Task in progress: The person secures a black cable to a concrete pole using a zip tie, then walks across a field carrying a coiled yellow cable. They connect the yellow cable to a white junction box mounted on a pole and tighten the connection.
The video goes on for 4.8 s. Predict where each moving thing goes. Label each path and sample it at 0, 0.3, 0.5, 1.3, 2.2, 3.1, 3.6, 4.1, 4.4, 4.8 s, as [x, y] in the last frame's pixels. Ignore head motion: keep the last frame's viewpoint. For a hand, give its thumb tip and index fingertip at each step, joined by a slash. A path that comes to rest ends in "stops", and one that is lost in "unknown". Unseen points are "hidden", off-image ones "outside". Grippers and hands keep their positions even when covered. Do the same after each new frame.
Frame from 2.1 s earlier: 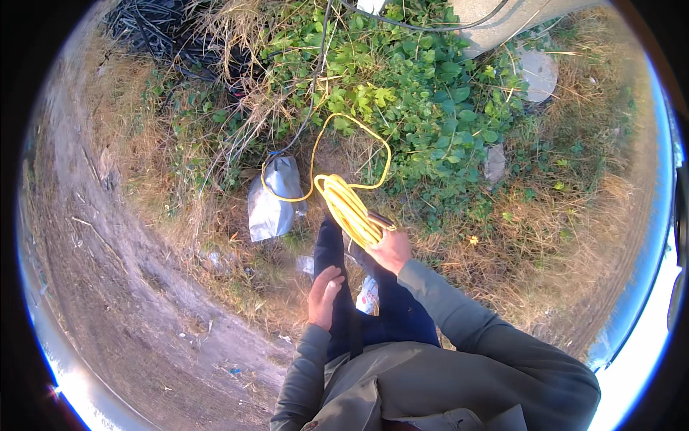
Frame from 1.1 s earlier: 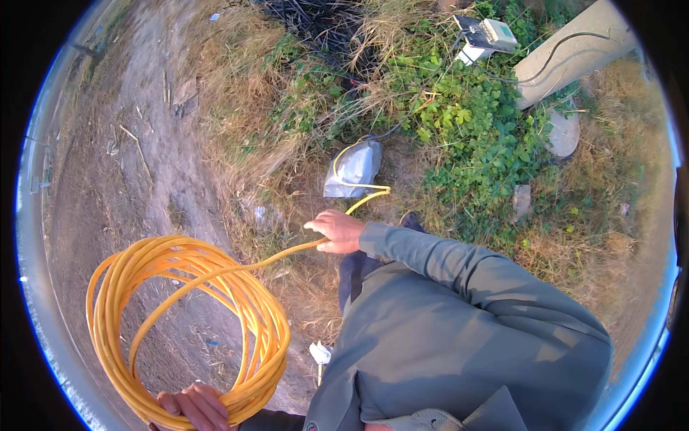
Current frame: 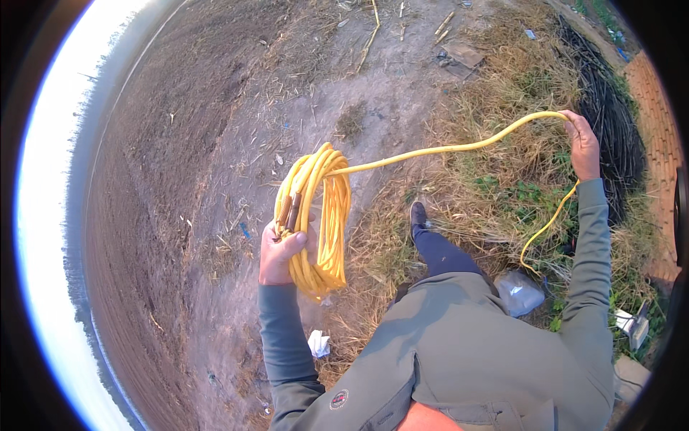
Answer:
yellow cable: [314, 219] [368, 128] [397, 86] [415, 33] outside outside outside outside outside outside
left hand: [305, 234]/[309, 213] [371, 129]/[371, 118] [397, 106]/[399, 97] [407, 37]/[409, 35] outside outside outside outside outside outside
right hand: [565, 123]/[562, 113] [547, 120]/[546, 116] [509, 100]/[506, 98] [426, 38]/[427, 35] [498, 52]/[502, 57] outside outside [443, 5]/[449, 9] outside outside

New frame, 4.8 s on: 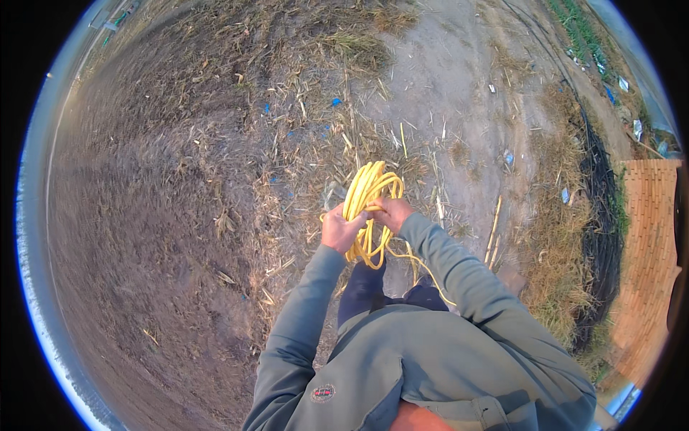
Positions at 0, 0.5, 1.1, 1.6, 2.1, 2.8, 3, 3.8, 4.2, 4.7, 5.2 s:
yellow cable: [371, 205] [227, 159] [141, 71] [159, 43] outside outside outside outside outside outside outside
left hand: [361, 212]/[360, 205] [229, 155]/[228, 154] [137, 69]/[138, 70] [154, 46]/[151, 49] outside outside outside outside outside outside/[169, 2] [148, 3]/[147, 7]
right hand: [375, 215]/[375, 203] [481, 211]/[481, 212] [463, 176]/[466, 173] [399, 76]/[399, 77] outside outside outside outside unknown

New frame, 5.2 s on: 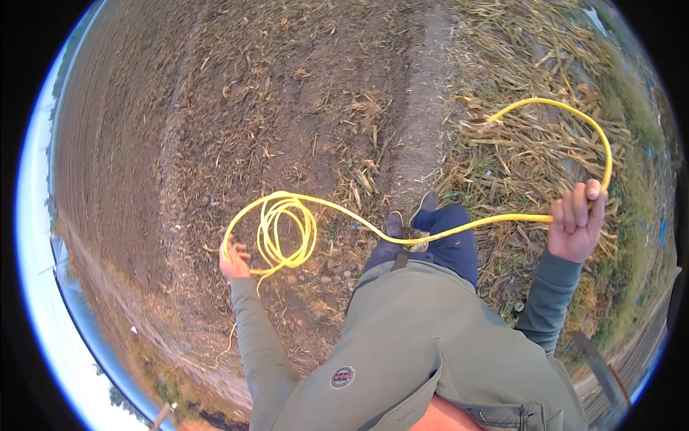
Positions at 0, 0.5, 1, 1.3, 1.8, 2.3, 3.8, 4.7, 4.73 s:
yellow cable: [285, 228] outside outside hidden hidden hidden hidden hidden hidden
left hand: [232, 242]/[230, 235] outside outside unknown
right hand: [603, 193]/[593, 197] outside unknown

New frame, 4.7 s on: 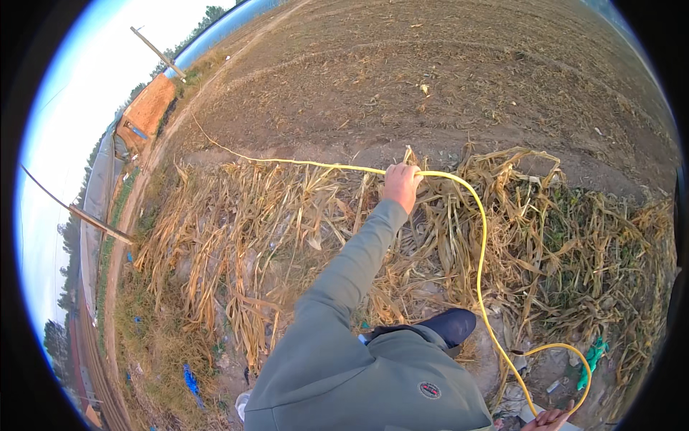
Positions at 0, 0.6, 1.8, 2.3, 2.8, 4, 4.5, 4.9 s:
yellow cable: [439, 175] [463, 293] [600, 379] [579, 358] [573, 354] stops
broken brick piece: hidden hidden outside outside [558, 394] [545, 372] stops
flat greenish board: hidden hidden outside outside outside [485, 393] [524, 361] [524, 361]
left hand: [423, 186]/[421, 181] [461, 259]/[457, 256] [599, 381]/[596, 384] [581, 361]/[578, 362] [575, 357]/[571, 359] stops
right hand: [572, 386]/[568, 381] [576, 335]/[573, 331] outside outside [567, 410]/[581, 420] [504, 429]/outside [529, 420]/[530, 423] outside

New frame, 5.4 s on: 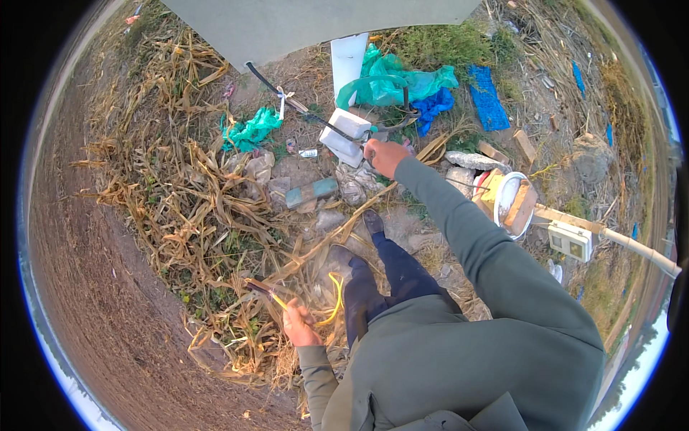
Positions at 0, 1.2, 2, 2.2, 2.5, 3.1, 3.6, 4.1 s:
yellow cable: [286, 307] [286, 268] [341, 193] [343, 193] [340, 191] [342, 203] [341, 200] [336, 201]
black cable with wire ends: [310, 114] [313, 118] [323, 126] [323, 125] [319, 124] [312, 123] [310, 123] [309, 131]
left hand: [291, 310]/[296, 304] [296, 256]/[299, 254] [338, 140]/[335, 147] [339, 144]/[336, 149] [335, 146]/[333, 150] [340, 131]/[334, 144] [338, 136]/[331, 151] [333, 155]/[334, 161]
right hand: [379, 164]/[371, 161] [368, 167]/[369, 161] [372, 154]/[365, 160] [371, 158]/[362, 161] [366, 159]/[361, 165] [361, 146]/[356, 153] [358, 154]/[355, 163] [362, 174]/[357, 179]

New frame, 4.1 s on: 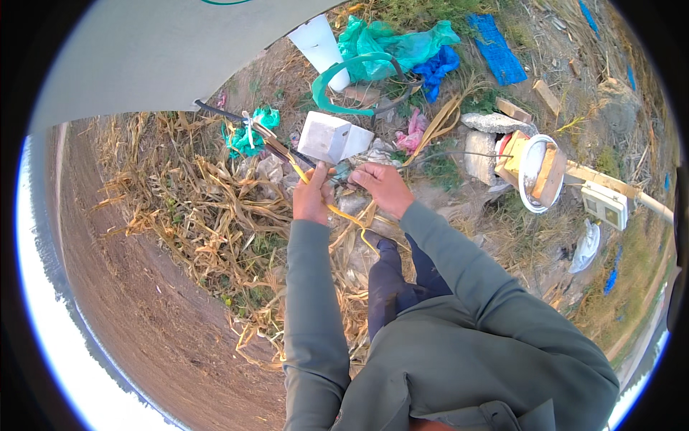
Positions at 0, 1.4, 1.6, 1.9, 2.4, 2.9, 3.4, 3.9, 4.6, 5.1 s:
yellow cable: [334, 209] [328, 228] [328, 229] [329, 227] [332, 227] [326, 228] [331, 225] [337, 221] stops
left hand: [320, 160]/[324, 166] [330, 193]/[324, 189] [330, 190]/[324, 188] [331, 186]/[324, 186] [336, 182]/[331, 179] [335, 184]/[334, 180] [331, 175]/[330, 177] [330, 176]/[328, 174] [336, 177]/[334, 173] [332, 171]/[330, 168]
right hand: [356, 175]/[353, 180] [344, 178]/[341, 179] [345, 182]/[340, 179] [348, 187]/[344, 183] [352, 180]/[347, 174] [349, 174]/[341, 162] [355, 172]/[353, 152] [349, 188]/[350, 192] [352, 178]/[350, 187] [353, 180]/[349, 191]

